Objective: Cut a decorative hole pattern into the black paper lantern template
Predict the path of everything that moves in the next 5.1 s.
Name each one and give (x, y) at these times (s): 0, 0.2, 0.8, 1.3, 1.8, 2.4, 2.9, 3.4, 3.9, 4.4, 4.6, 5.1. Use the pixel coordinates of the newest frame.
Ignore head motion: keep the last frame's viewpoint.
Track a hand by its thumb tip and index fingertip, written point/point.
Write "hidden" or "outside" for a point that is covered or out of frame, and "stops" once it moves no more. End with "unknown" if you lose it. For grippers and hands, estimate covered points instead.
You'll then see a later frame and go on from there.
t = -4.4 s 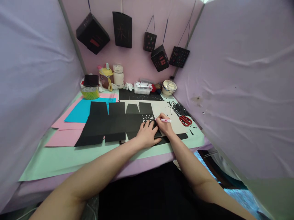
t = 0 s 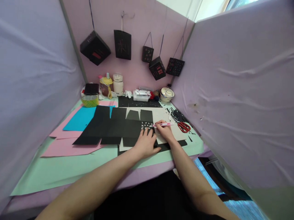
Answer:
pink craft knife pen: (164, 125) (165, 123) (164, 125) (163, 127) (162, 130) (164, 131) (164, 131) (166, 126) (164, 126) (163, 127) (163, 128) (163, 132)
right hand: (157, 124)/(156, 125) (158, 124)/(157, 124) (157, 125)/(158, 127) (155, 126)/(157, 128) (154, 128)/(156, 131) (155, 129)/(157, 132) (156, 129)/(158, 131) (158, 125)/(159, 128) (156, 126)/(157, 128) (155, 127)/(157, 129) (154, 127)/(157, 130) (154, 130)/(156, 131)

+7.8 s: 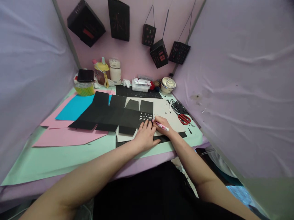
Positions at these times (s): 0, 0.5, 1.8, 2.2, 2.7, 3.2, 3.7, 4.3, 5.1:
pink craft knife pen: (161, 126) (166, 120) (157, 123) (169, 116) (165, 116) (165, 107) (161, 109) (160, 110) (160, 111)
left hand: (160, 140)/(156, 126) (160, 140)/(154, 128) (160, 140)/(156, 128) (160, 140)/(155, 129) (161, 140)/(154, 127) (160, 122)/(154, 118) (146, 113)/(149, 113) stops
right hand: (153, 122)/(158, 125) (157, 117)/(159, 118) (152, 121)/(149, 120) (161, 113)/(157, 114) (158, 115)/(157, 114) (159, 106)/(158, 106) (155, 110)/(155, 110) (155, 111)/(154, 112) (154, 112)/(156, 113)

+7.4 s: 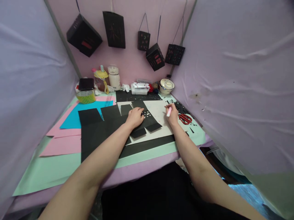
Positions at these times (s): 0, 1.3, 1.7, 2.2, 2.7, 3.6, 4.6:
black paper lantern template: (115, 123) (116, 125) (120, 116) (120, 120) (120, 122) stops
pink craft knife pen: (169, 112) (153, 110) (162, 107) (162, 109) (167, 107) (165, 109) (160, 111)
left hand: (143, 115)/(144, 109) (138, 112)/(140, 106) (138, 113)/(143, 111) (140, 116)/(146, 116) (138, 117)/(144, 115) (158, 133)/(154, 127) (170, 139)/(157, 126)
right hand: (168, 109)/(167, 107) (149, 110)/(153, 109) (157, 101)/(161, 103) (157, 103)/(161, 105) (166, 100)/(166, 103) (157, 110)/(158, 110) (152, 114)/(153, 115)

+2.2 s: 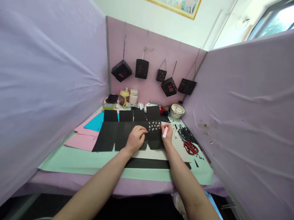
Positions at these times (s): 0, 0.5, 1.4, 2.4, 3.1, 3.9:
pink craft knife pen: (165, 131) (172, 130) (170, 132) (164, 132) (160, 136) (160, 136)
left hand: (143, 133)/(149, 134) (142, 133)/(148, 133) (157, 154)/(156, 147) (169, 165)/(158, 147) (169, 163)/(159, 147) unknown
right hand: (162, 124)/(165, 127) (171, 123)/(172, 126) (161, 131)/(163, 131) (156, 133)/(157, 135) (155, 136)/(155, 138) (154, 136)/(155, 138)

